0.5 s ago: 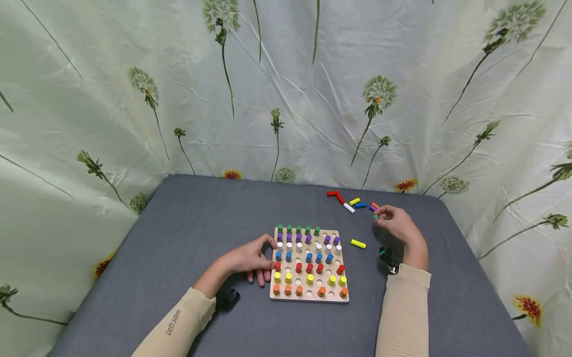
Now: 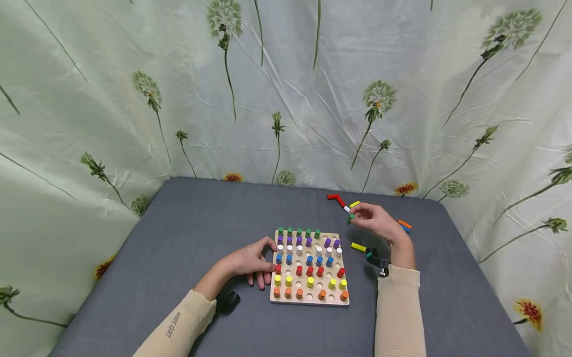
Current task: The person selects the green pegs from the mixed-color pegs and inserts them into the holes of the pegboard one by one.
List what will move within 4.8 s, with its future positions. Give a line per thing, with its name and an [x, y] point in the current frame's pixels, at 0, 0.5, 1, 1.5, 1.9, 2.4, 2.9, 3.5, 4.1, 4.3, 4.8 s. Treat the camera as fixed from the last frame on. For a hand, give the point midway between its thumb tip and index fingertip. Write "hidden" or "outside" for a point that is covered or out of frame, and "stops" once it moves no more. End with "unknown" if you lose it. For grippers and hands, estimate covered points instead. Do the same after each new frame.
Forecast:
green cylindrical peg: [351, 218] [331, 228] [327, 233] stops
green cylindrical peg: [393, 228] [393, 228] [393, 228] [393, 228] [393, 228] [393, 228] [393, 228] [391, 228] [387, 223] [384, 219] [361, 217]
right hand: [350, 219] [331, 229] [326, 234] [325, 235] [332, 230] [376, 204] [391, 216] [390, 227] [383, 227] [381, 223] [357, 218]

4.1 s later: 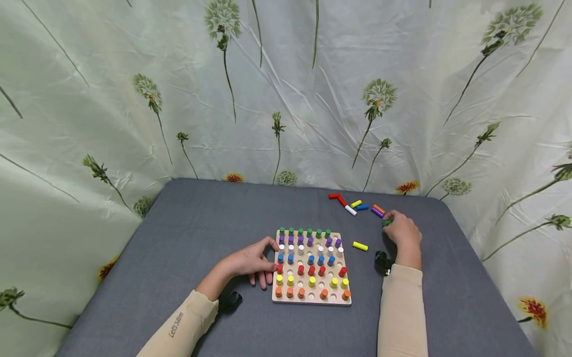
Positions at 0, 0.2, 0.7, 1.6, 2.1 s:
green cylindrical peg: [388, 222] [385, 218] [362, 216] [338, 231] [337, 234]
right hand: [385, 226] [382, 222] [359, 217] [336, 231] [336, 234]

